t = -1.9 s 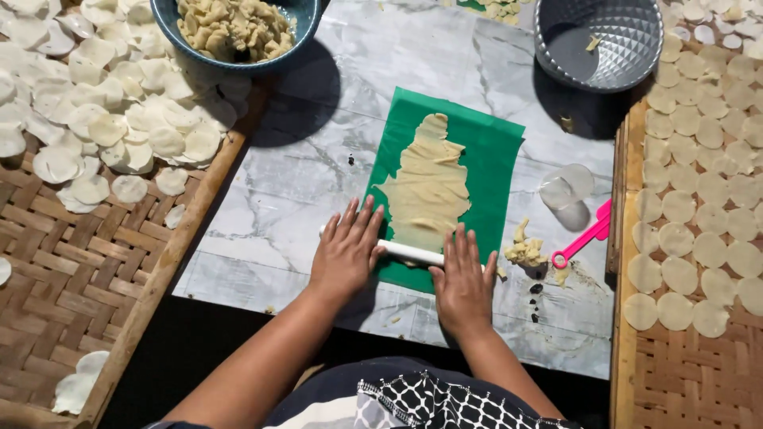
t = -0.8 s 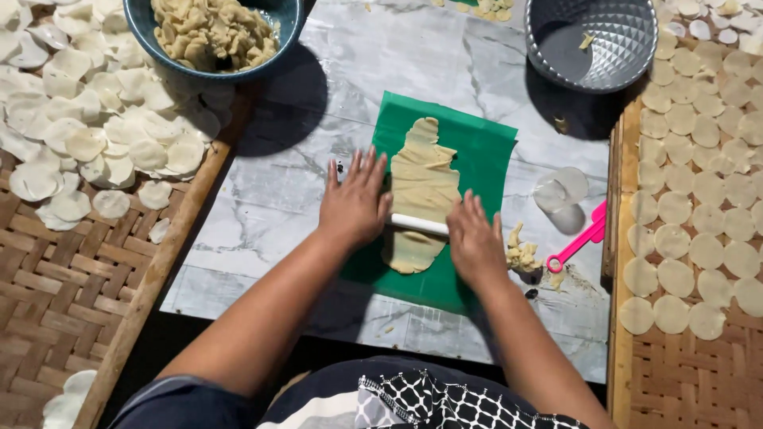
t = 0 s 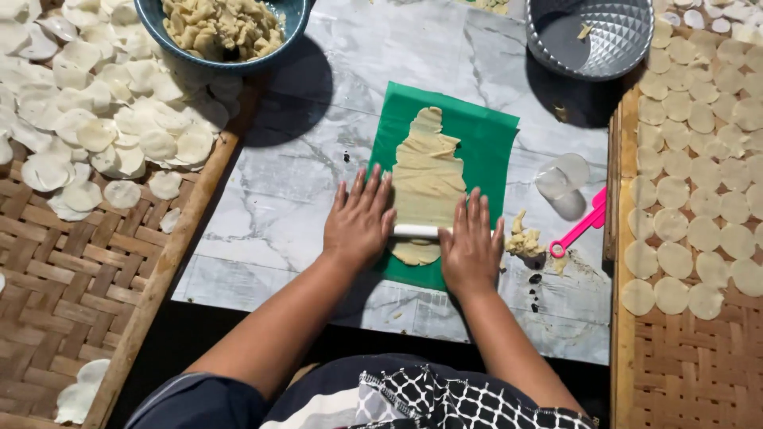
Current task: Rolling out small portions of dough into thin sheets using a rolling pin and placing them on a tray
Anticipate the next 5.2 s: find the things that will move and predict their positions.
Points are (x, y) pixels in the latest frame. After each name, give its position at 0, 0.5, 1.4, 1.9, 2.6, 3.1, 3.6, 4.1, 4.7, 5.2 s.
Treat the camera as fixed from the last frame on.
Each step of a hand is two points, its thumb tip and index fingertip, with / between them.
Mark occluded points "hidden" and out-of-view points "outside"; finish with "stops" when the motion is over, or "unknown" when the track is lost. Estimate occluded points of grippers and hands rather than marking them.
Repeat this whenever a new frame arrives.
white rolling pin: (412, 231) (412, 239) (418, 264) (422, 278) (422, 257) (427, 223) (426, 219) (431, 200) (418, 218) (418, 213)
left hand: (394, 212)/(390, 177) (396, 209)/(394, 176) (391, 257)/(392, 220) (386, 278)/(387, 240) (382, 245)/(376, 210) (406, 167)/(394, 132) (397, 200)/(398, 164) (413, 143)/(404, 113) (394, 193)/(386, 156) (392, 192)/(388, 157)
right hand: (441, 229)/(462, 198) (444, 258)/(441, 239) (434, 294)/(461, 259) (431, 313)/(457, 275) (436, 275)/(462, 240) (456, 202)/(479, 175) (453, 230)/(473, 200) (459, 178)/(477, 155) (448, 226)/(470, 196) (446, 216)/(472, 186)

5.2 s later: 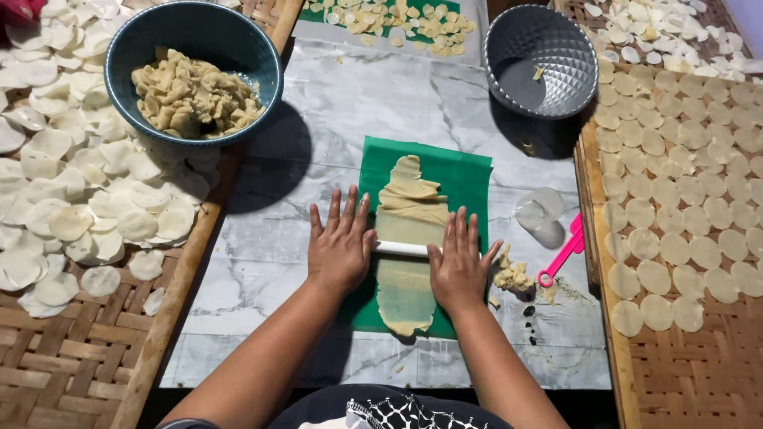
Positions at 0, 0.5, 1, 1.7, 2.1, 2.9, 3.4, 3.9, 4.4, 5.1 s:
white rolling pin: (403, 249) (410, 204) (405, 230) (422, 186) (418, 185) (415, 179) (412, 182) (410, 203) (409, 188) (402, 212)
left hand: (375, 233)/(367, 197) (391, 136)/(380, 107) (377, 201)/(363, 165) (404, 172)/(404, 146) (398, 170)/(395, 142) (393, 166)/(385, 138) (395, 158)/(384, 129) (379, 197)/(385, 186) (382, 154)/(377, 125) (373, 205)/(367, 172)
right hand: (430, 248)/(451, 216) (439, 159)/(464, 138) (436, 227)/(455, 194) (441, 204)/(448, 172) (436, 199)/(456, 166) (437, 184)/(456, 160) (435, 176)/(459, 148) (449, 222)/(443, 198) (437, 167)/(450, 143) (425, 234)/(444, 201)

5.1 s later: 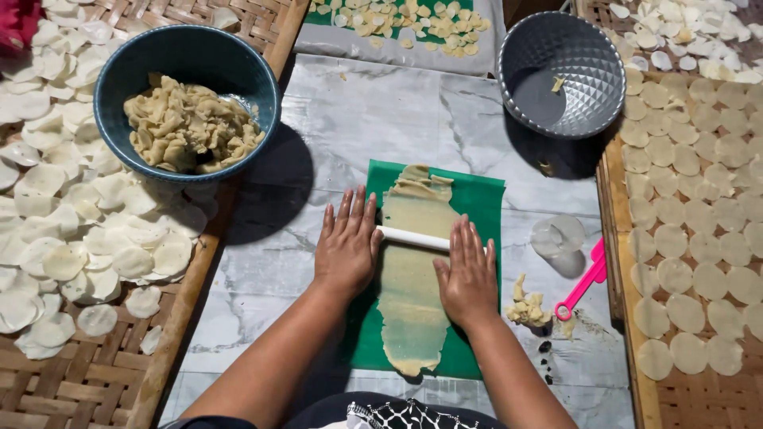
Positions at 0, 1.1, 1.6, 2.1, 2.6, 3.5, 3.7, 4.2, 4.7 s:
white rolling pin: (410, 238) (416, 197) (421, 180) (417, 186) (420, 194) (424, 156) (425, 159) (417, 175) (414, 180)
left hand: (380, 233)/(373, 197) (390, 145)/(372, 116) (402, 132)/(400, 100) (390, 142)/(382, 111) (397, 165)/(383, 136) (387, 146)/(379, 143) (388, 152)/(378, 149) (380, 172)/(384, 157) (393, 167)/(390, 141)
right hand: (435, 260)/(455, 226) (444, 167)/(465, 140) (456, 134)/(471, 118) (451, 151)/(472, 125) (458, 201)/(460, 185) (480, 154)/(476, 156) (484, 161)/(477, 163) (456, 191)/(456, 178) (444, 179)/(465, 153)

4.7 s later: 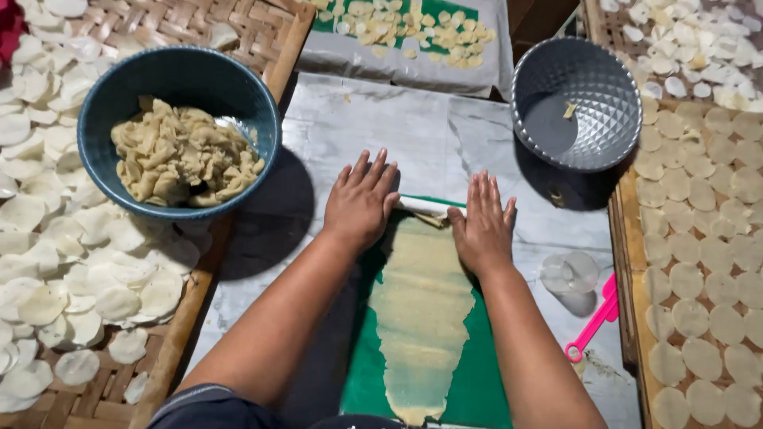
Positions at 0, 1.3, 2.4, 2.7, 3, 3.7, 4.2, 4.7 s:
white rolling pin: (420, 207) (431, 197) (394, 214) (399, 192) (407, 210) (434, 207) (415, 264) (417, 328)
left hand: (397, 194)/(395, 165) (416, 205)/(419, 187) (382, 222)/(371, 187) (388, 190)/(381, 157) (381, 209)/(385, 200) (426, 151)/(413, 121) (376, 258)/(380, 247) (397, 290)/(388, 249)
right hand: (451, 207)/(473, 178) (459, 206)/(459, 202) (434, 213)/(445, 180) (453, 160)/(459, 141) (450, 230)/(458, 201) (473, 172)/(494, 155) (472, 292)/(469, 275) (455, 303)/(467, 270)

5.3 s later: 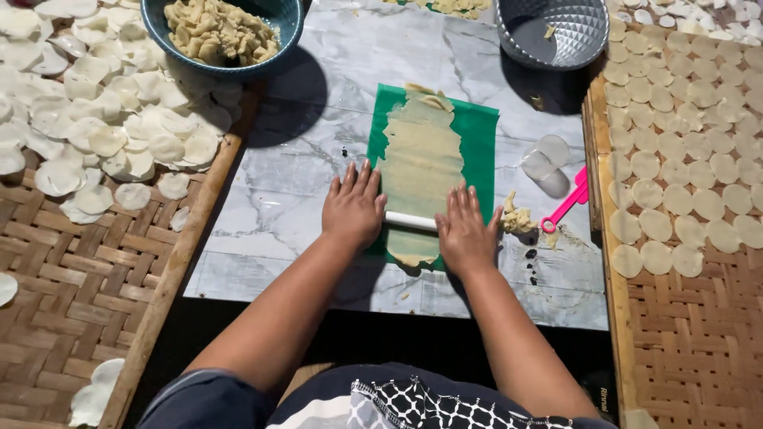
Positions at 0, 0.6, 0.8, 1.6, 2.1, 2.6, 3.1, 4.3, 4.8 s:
white rolling pin: (408, 220) (415, 223) (408, 244) (413, 222) (430, 177) (440, 145) (443, 134) (436, 97) (500, 124)
left hand: (385, 197)/(377, 171) (391, 186)/(378, 158) (381, 227)/(375, 196) (376, 208)/(377, 202) (409, 176)/(407, 141) (431, 94)/(416, 69) (429, 103)/(421, 76) (408, 43)/(394, 11) (356, 197)/(338, 155)
right hand: (436, 217)/(452, 192) (452, 207)/(463, 183) (444, 251)/(458, 223) (458, 251)/(451, 229) (448, 201)/(473, 172) (467, 108)/(489, 91) (467, 124)/(487, 101) (467, 124)/(471, 109) (499, 171)/(509, 135)

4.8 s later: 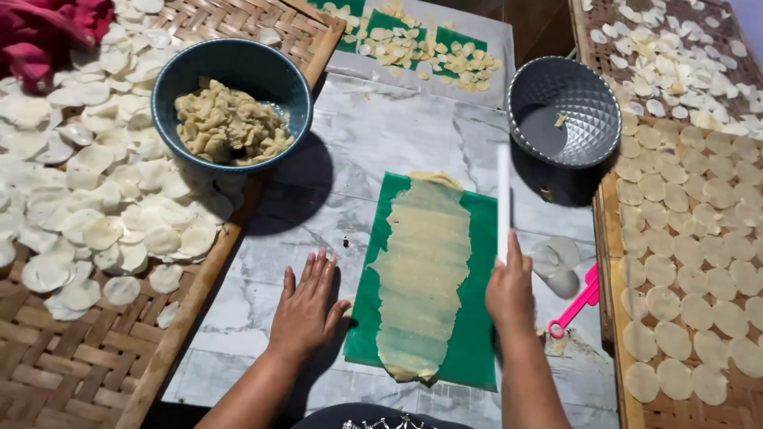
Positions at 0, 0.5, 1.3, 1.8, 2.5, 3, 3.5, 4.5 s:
white rolling pin: (503, 217) (507, 252) (486, 225) stops
small lump of dough: hidden hidden hidden hidden (269, 76) (260, 88) (262, 87) (347, 238)
left hand: (347, 301)/(330, 257) (346, 286)/(331, 247) (242, 142)/(224, 59) (234, 102)/(246, 79) (235, 104)/(239, 78) (256, 115)/(255, 85) (245, 104)/(252, 95) (311, 216)/(321, 180)
right hand: (502, 270)/(513, 233) (487, 297)/(490, 274) (248, 137)/(240, 66) (266, 123)/(260, 95) (265, 70)/(276, 58) (238, 97)/(251, 67) (253, 89)/(271, 65) (351, 244)/(356, 204)

